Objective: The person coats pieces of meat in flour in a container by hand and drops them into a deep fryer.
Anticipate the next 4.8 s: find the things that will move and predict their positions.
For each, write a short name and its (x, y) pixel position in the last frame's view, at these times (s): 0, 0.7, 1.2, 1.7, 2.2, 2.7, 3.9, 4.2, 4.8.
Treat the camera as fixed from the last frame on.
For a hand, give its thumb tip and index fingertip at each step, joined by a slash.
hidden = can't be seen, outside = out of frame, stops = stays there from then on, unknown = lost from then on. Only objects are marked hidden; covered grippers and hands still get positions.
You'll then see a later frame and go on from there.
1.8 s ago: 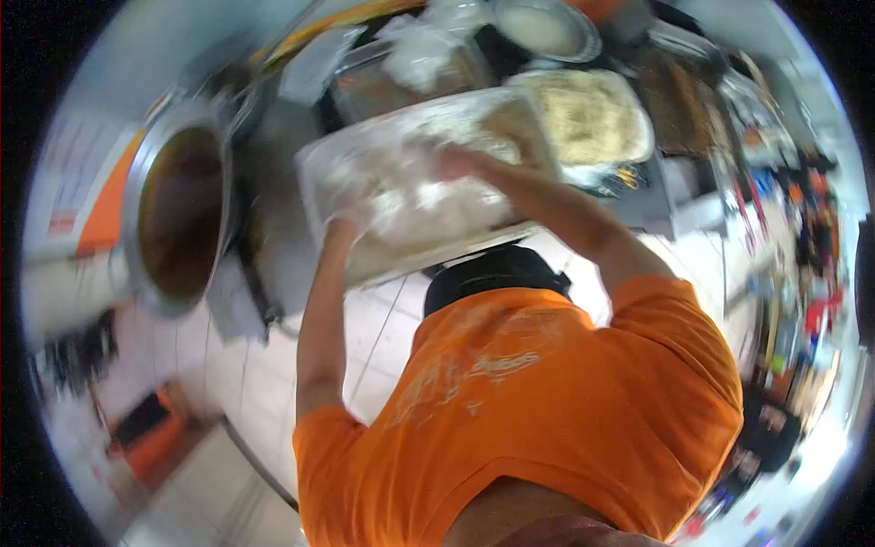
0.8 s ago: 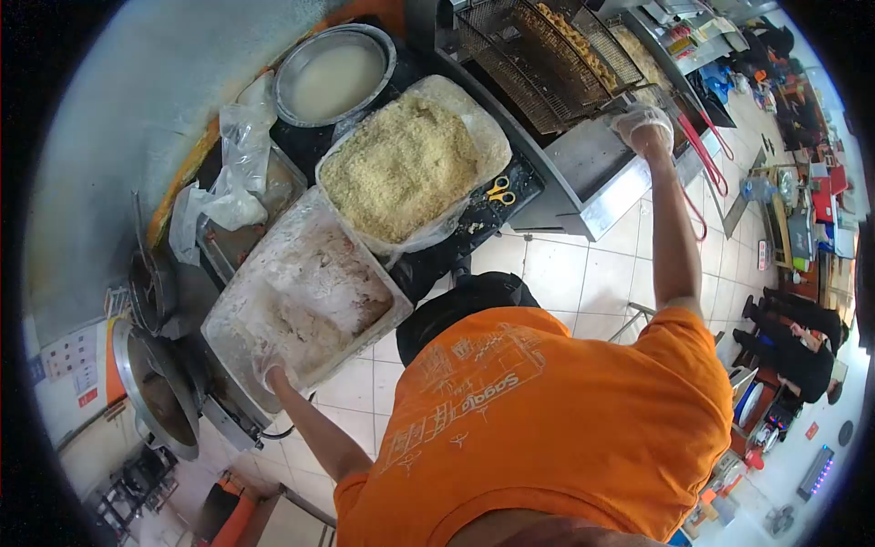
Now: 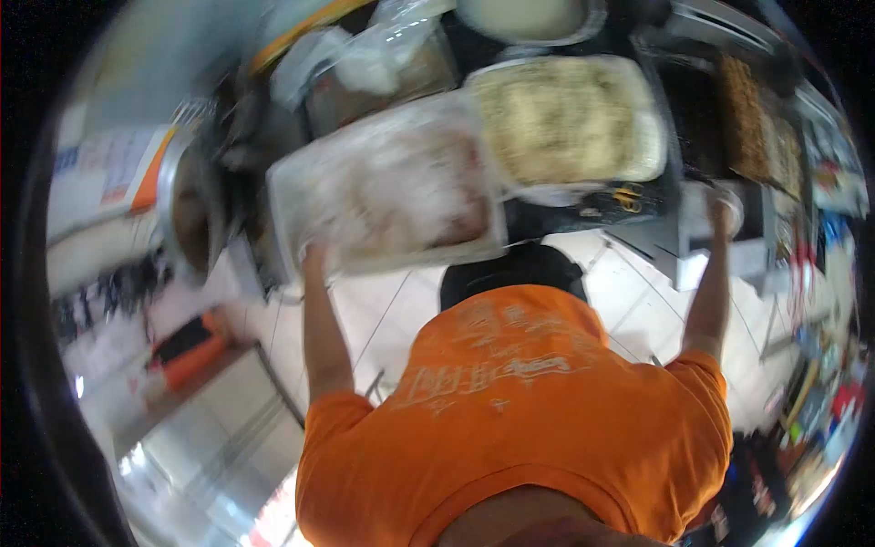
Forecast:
flour-coated meat piece: hidden (377, 188) (353, 200) (345, 180) (689, 96) (672, 86) hidden hidden hidden
flour-coated meat piece: hidden (304, 225) (297, 225) (305, 228) (305, 236) (321, 235) (707, 160) (705, 158) hidden
left hand: (331, 226)/(332, 216) (306, 220)/(301, 211) (308, 226)/(298, 207) (316, 232)/(312, 216) (315, 228)/(304, 211) (335, 224)/(317, 211) (720, 158)/(720, 137) (721, 138)/(722, 131) (382, 132)/(381, 120)
right hand: (711, 192)/(715, 191) (369, 182)/(362, 171) (353, 205)/(349, 195) (356, 176)/(349, 147) (697, 90)/(697, 67) (672, 72)/(674, 67) (729, 274)/(744, 264) (728, 277)/(742, 268) (539, 203)/(544, 190)

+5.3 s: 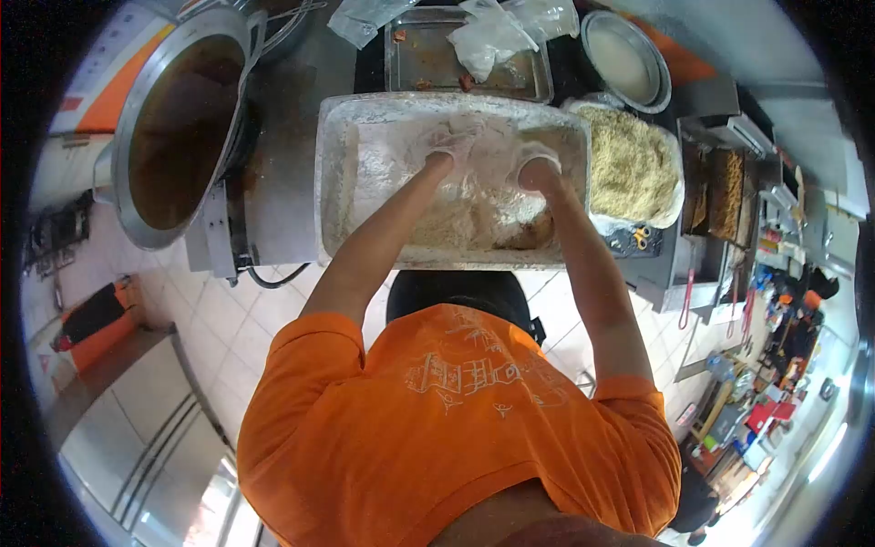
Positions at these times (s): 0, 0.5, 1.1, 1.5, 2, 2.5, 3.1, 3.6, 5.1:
flour-coated meat piece: hidden (507, 192) (418, 198) (423, 207) (425, 213) (407, 187) (413, 200) (413, 189) (425, 193)
left hand: (481, 136)/(468, 125) (461, 147)/(462, 137) (381, 162)/(357, 132) (400, 169)/(399, 162) (426, 182)/(437, 187) (399, 178)/(396, 168) (399, 212)/(386, 196) (390, 203)/(393, 185) (419, 182)/(427, 176)
right hand: (507, 165)/(516, 154) (510, 194)/(514, 178) (438, 201)/(427, 182) (407, 172)/(403, 159) (417, 190)/(414, 184) (413, 175)/(411, 160) (450, 226)/(450, 216) (443, 212)/(434, 197) (437, 197)/(431, 180)

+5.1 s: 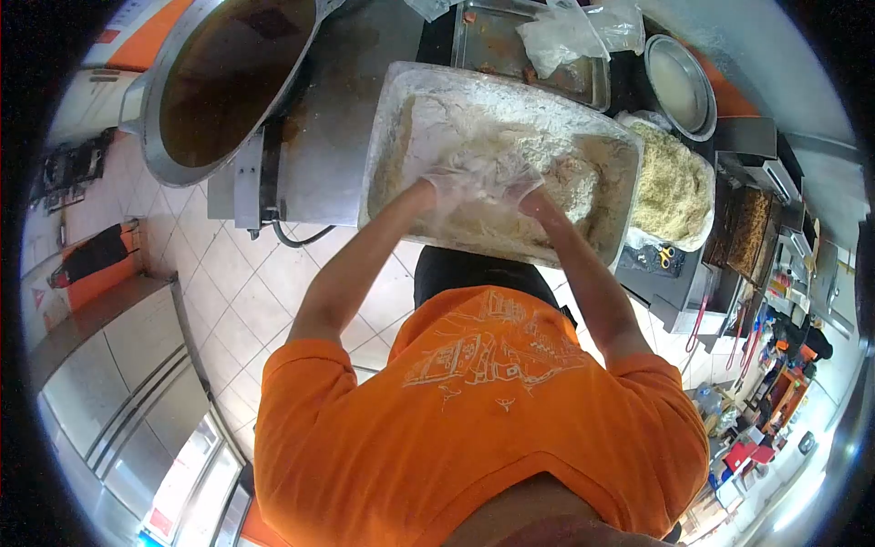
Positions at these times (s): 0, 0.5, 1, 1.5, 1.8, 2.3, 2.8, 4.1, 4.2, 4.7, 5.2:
flour-coated meat piece: (480, 175) (466, 195) (487, 195) (494, 163) (503, 171) (479, 195) (475, 173) (479, 191) (483, 192) (451, 167) (452, 174)
left hand: (475, 163)/(482, 158) (453, 183)/(450, 172) (486, 175)/(494, 181) (492, 165)/(485, 146) (488, 155)/(481, 142) (445, 202)/(442, 190) (469, 162)/(476, 169) (461, 160)/(459, 144) (461, 157)/(458, 142) (437, 156)/(432, 146) (450, 163)/(446, 153)
right hand: (492, 180)/(488, 163) (469, 166)/(464, 154) (493, 183)/(483, 183) (507, 162)/(495, 156) (521, 154)/(506, 151) (493, 208)/(486, 193) (484, 171)/(482, 158) (474, 136)/(468, 133) (471, 147)/(467, 137) (454, 161)/(450, 151) (467, 171)/(468, 166)

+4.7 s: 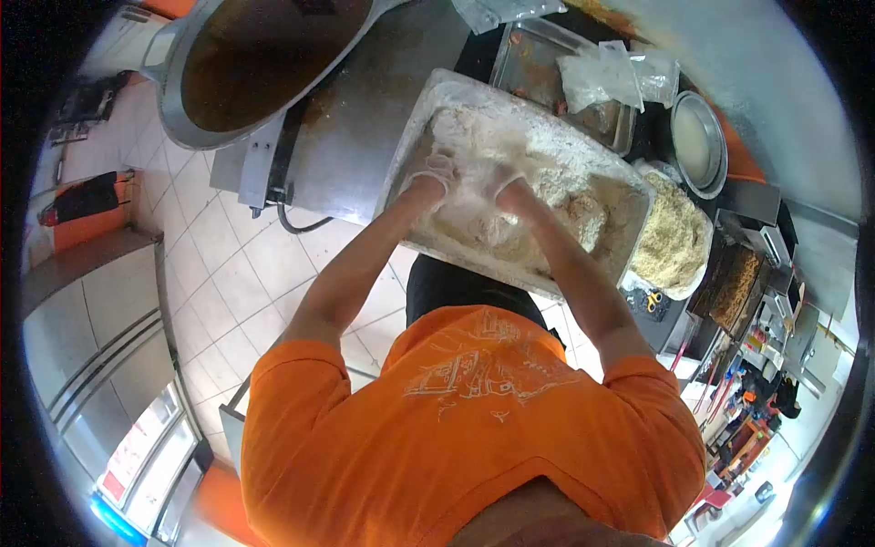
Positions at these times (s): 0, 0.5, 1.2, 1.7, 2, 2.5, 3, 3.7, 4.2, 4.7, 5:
flour-coated meat piece: (470, 185) (468, 190) (478, 213) (471, 191) (480, 202) (483, 205) (466, 185) (470, 207) (463, 122) (516, 164) hidden
left hand: (458, 171)/(454, 159) (469, 179)/(466, 168) (464, 167)/(455, 161) (467, 171)/(459, 167) (470, 177)/(465, 165) (461, 161)/(458, 155) (450, 179)/(447, 169) (454, 204)/(451, 195) (471, 118)/(460, 109) (484, 160)/(488, 146) (474, 196)/(466, 189)
right hand: (477, 179)/(473, 169) (484, 190)/(485, 186) (482, 169)/(480, 163) (487, 180)/(489, 176) (490, 180)/(490, 173) (474, 159)/(477, 155) (480, 183)/(481, 181) (486, 222)/(489, 207) (464, 128)/(463, 121) (513, 168)/(510, 146) (505, 219)/(506, 206)

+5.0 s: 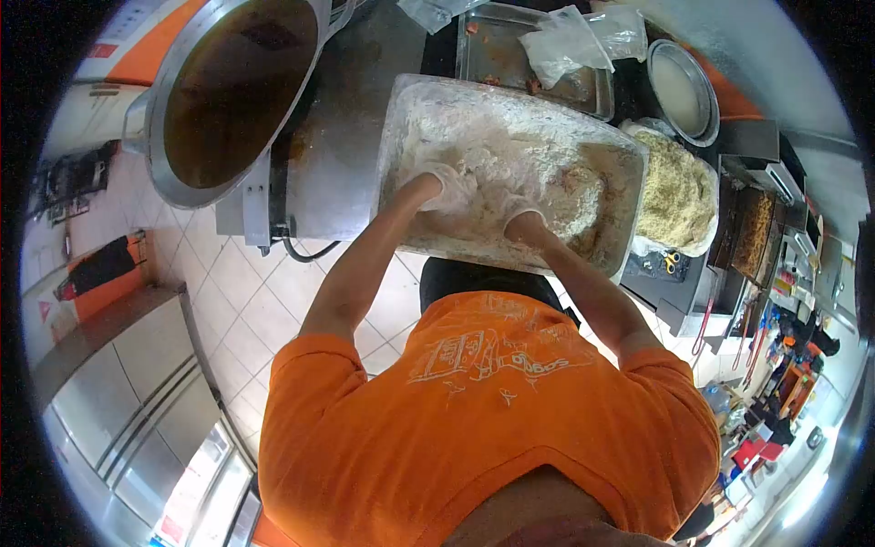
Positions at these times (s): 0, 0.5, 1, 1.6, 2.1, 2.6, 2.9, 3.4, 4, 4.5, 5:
flour-coated meat piece: hidden hidden hidden (503, 153) (521, 147) (541, 161) (628, 193) (750, 228) (723, 201) hidden hidden
flour-coated meat piece: hidden hidden hidden (425, 158) (428, 154) (448, 147) (450, 168) (612, 144) (745, 207) (726, 216) hidden
left hand: (464, 193)/(456, 188) (451, 188)/(442, 174) (444, 185)/(433, 172) (434, 170)/(428, 163) (442, 150)/(434, 142) (459, 159)/(456, 150) (467, 172)/(461, 161) (629, 151)/(615, 129) (748, 208)/(744, 193) (732, 220)/(729, 212) (771, 215)/(767, 211)
right hand: (500, 209)/(499, 195) (488, 168)/(486, 158) (474, 172)/(467, 156) (513, 158)/(508, 151) (520, 160)/(515, 149) (528, 167)/(523, 154) (636, 206)/(633, 187) (750, 229)/(750, 221) (729, 209)/(729, 206) (735, 295)/(736, 290) (753, 274)/(748, 269)

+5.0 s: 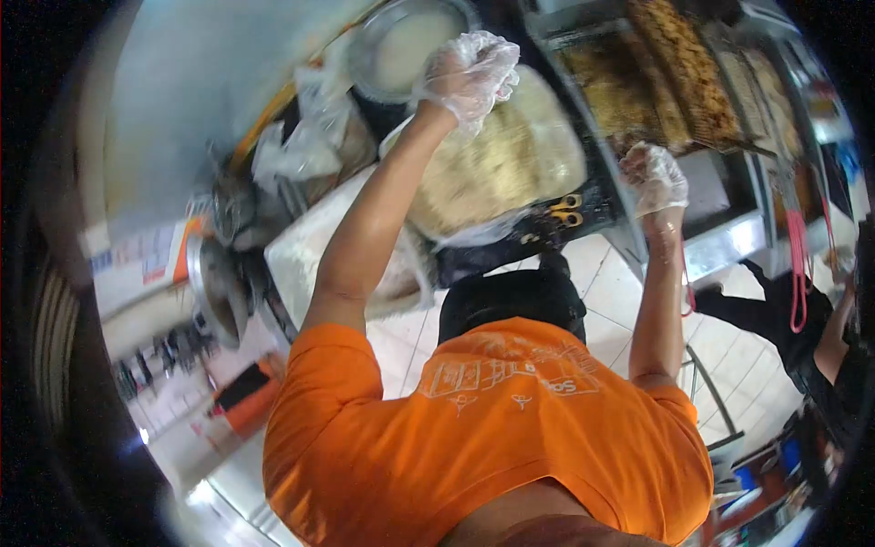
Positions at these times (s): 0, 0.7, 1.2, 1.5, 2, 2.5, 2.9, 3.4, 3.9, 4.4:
flour-coated meat piece: hidden (347, 254) (371, 246) (364, 245) (384, 235) (362, 240) (373, 231) (322, 271) (336, 277) (346, 279)
left hand: (513, 54)/(511, 55) (320, 265)/(309, 250) (349, 247)/(343, 228) (362, 235)/(355, 217) (337, 256)/(337, 244) (309, 271)/(310, 260) (309, 282)/(306, 271) (331, 296)/(327, 281) (346, 300)/(349, 296) (334, 275)/(336, 269)
right hand: (651, 149)/(636, 149) (353, 272)/(352, 265) (376, 275)/(381, 263) (370, 259)/(368, 241) (382, 236)/(385, 225) (362, 233)/(362, 229) (364, 221)/(368, 213) (318, 265)/(316, 258) (358, 300)/(355, 292) (353, 270)/(354, 267)

